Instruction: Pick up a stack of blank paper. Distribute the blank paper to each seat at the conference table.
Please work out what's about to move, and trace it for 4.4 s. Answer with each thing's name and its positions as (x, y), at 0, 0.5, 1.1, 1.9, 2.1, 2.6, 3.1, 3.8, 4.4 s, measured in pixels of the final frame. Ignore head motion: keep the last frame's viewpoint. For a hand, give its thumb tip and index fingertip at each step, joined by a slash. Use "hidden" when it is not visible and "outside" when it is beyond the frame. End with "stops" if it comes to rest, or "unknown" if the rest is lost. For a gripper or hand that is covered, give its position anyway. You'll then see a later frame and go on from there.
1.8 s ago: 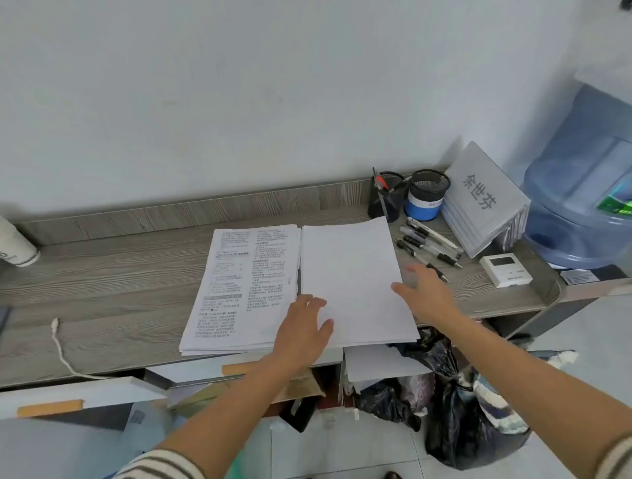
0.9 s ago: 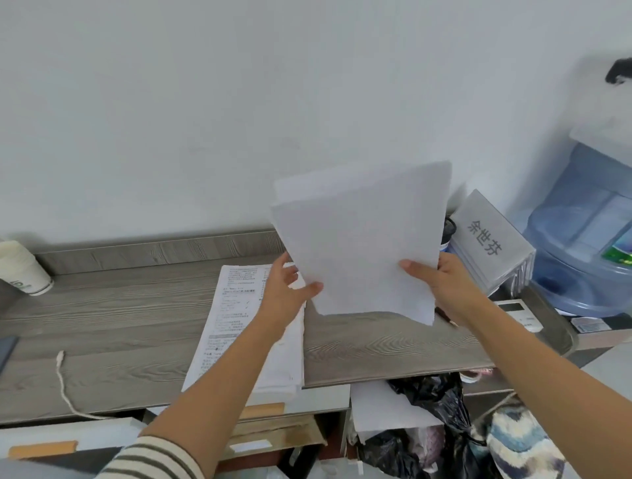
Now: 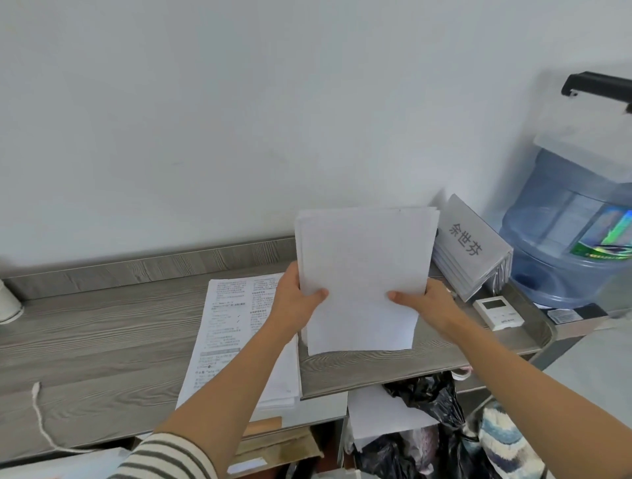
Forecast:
stack of blank white paper: (363, 279) (302, 307) outside hidden hidden hidden hidden hidden hidden
left hand: (327, 291)/(317, 266) (257, 284)/(257, 265) outside unknown
right hand: (388, 295)/(389, 282) (329, 285)/(324, 277) (216, 432)/(204, 446) unknown

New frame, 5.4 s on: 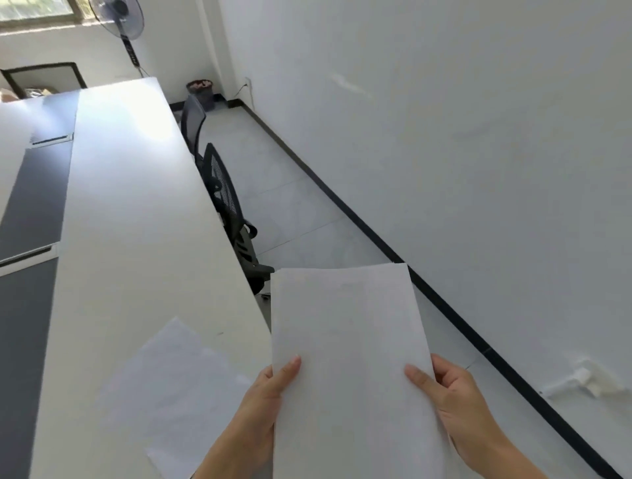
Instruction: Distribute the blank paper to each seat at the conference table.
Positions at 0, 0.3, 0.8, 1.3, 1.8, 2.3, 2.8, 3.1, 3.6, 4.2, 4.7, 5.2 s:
stack of blank white paper: (354, 375) (419, 315) (387, 202) (339, 145) (277, 119) (207, 108) (180, 130) (192, 140) (187, 139) (205, 91) (242, 72) (221, 55)
blank white sheet: hidden hidden hidden hidden hidden hidden (178, 152) (156, 186) (161, 195) stops
left hand: (304, 364)/(317, 367) (383, 304)/(384, 316) (359, 196)/(363, 207) (320, 140)/(317, 156) (264, 116)/(265, 127) (202, 106)/(203, 119) (171, 129)/(172, 134) (182, 140)/(179, 145) (176, 138)/(176, 146) (188, 83)/(193, 93) (232, 69)/(233, 79) (206, 54)/(209, 63)
right hand: (407, 370)/(397, 364) (464, 311)/(455, 309) (417, 199)/(411, 197) (361, 138)/(358, 139) (295, 112)/(294, 113) (225, 101)/(226, 99) (174, 120)/(177, 122) (161, 156)/(167, 159) (167, 153)/(167, 158) (217, 86)/(216, 97) (253, 69)/(252, 69) (233, 48)/(234, 52)

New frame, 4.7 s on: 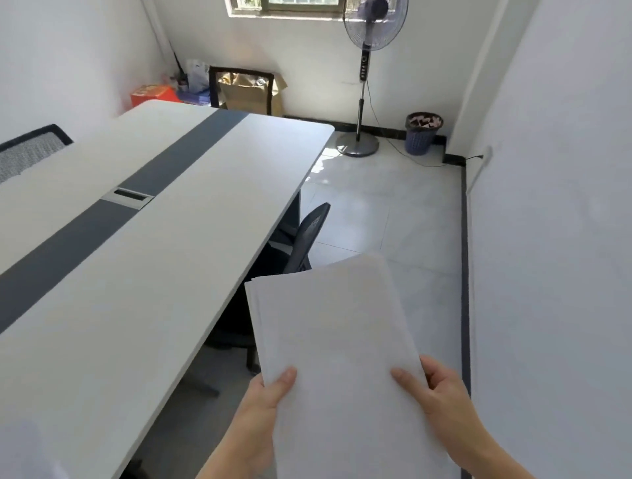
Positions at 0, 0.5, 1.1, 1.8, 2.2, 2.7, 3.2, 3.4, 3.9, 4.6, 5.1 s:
stack of blank white paper: (344, 373) (374, 222) (327, 164) (242, 194) (237, 190) (295, 141) (390, 102) (397, 100) (388, 63) (340, 47) (289, 42)
blank white sheet: hidden (386, 261) (338, 216) (258, 216) (264, 222) (217, 238) (217, 238) (217, 238) hidden hidden hidden
blank white sheet: hidden hidden hidden hidden hidden hidden hidden hidden (394, 64) (344, 49) (292, 42)
left hand: (307, 370)/(309, 366) (334, 213)/(340, 223) (304, 160)/(308, 170) (216, 201)/(218, 208) (212, 191)/(212, 208) (271, 135)/(274, 146) (370, 96)/(370, 109) (380, 91)/(380, 104) (371, 60)/(373, 66) (328, 48)/(329, 50) (280, 45)/(279, 45)
right hand: (393, 373)/(389, 374) (420, 216)/(416, 227) (360, 148)/(362, 164) (276, 171)/(274, 174) (273, 177)/(274, 177) (313, 128)/(319, 143) (410, 92)/(412, 106) (421, 100)/(420, 100) (410, 60)/(407, 60) (357, 44)/(356, 46) (303, 38)/(302, 39)

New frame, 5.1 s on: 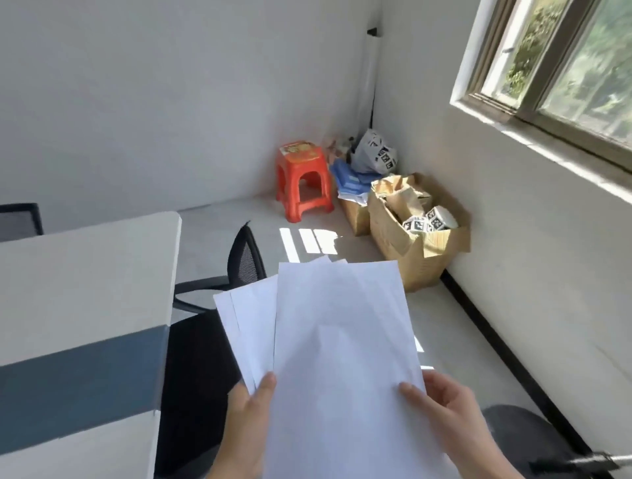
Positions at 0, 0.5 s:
stack of blank white paper: (331, 370) (276, 256)
blank white sheet: (351, 370) (292, 252)
left hand: (275, 373)/(285, 364) (245, 270)/(251, 260)
right hand: (401, 388)/(398, 382) (327, 246)/(327, 245)

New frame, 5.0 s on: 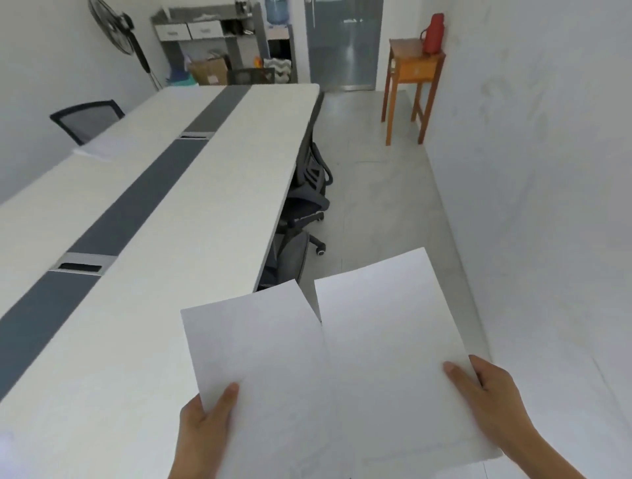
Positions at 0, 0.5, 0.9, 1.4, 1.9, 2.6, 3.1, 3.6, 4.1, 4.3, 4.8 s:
stack of blank white paper: (272, 390) (239, 302) (232, 306) (204, 325) (226, 232) (373, 147) (377, 110) (336, 59) (290, 99) (288, 109) (280, 111)
creased blank white sheet: (405, 367) (327, 254) (250, 237) (223, 268) (220, 269) (214, 270) stops
left hand: (236, 384)/(242, 389) (208, 303)/(217, 306) (203, 313)/(211, 315) (174, 343)/(182, 340) (196, 242)/(206, 244) (346, 157)/(353, 156) (338, 126)/(341, 125) (309, 98)/(310, 100) (302, 93)/(304, 92) (306, 92)/(307, 92) (308, 87)/(309, 86)
right hand: (448, 365)/(465, 392) (348, 231)/(362, 240) (272, 209)/(279, 210) (244, 237)/(237, 230) (241, 201)/(237, 207) (391, 152)/(393, 153) (395, 115)/(393, 116) (352, 67)/(351, 68) (301, 97)/(302, 101) (296, 106)/(297, 108) (298, 101)/(296, 104)

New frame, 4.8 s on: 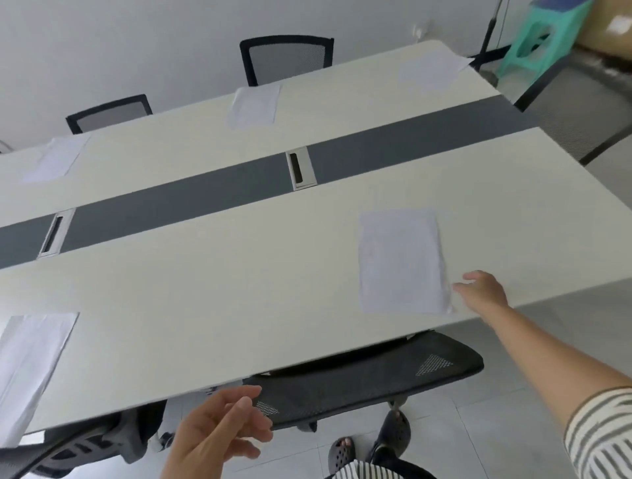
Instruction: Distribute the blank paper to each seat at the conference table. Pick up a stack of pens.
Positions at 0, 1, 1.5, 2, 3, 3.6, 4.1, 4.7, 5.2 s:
left hand: (246, 404)/(264, 400) outside outside outside outside outside outside outside outside
right hand: (455, 284)/(463, 276) outside outside outside outside outside outside outside outside

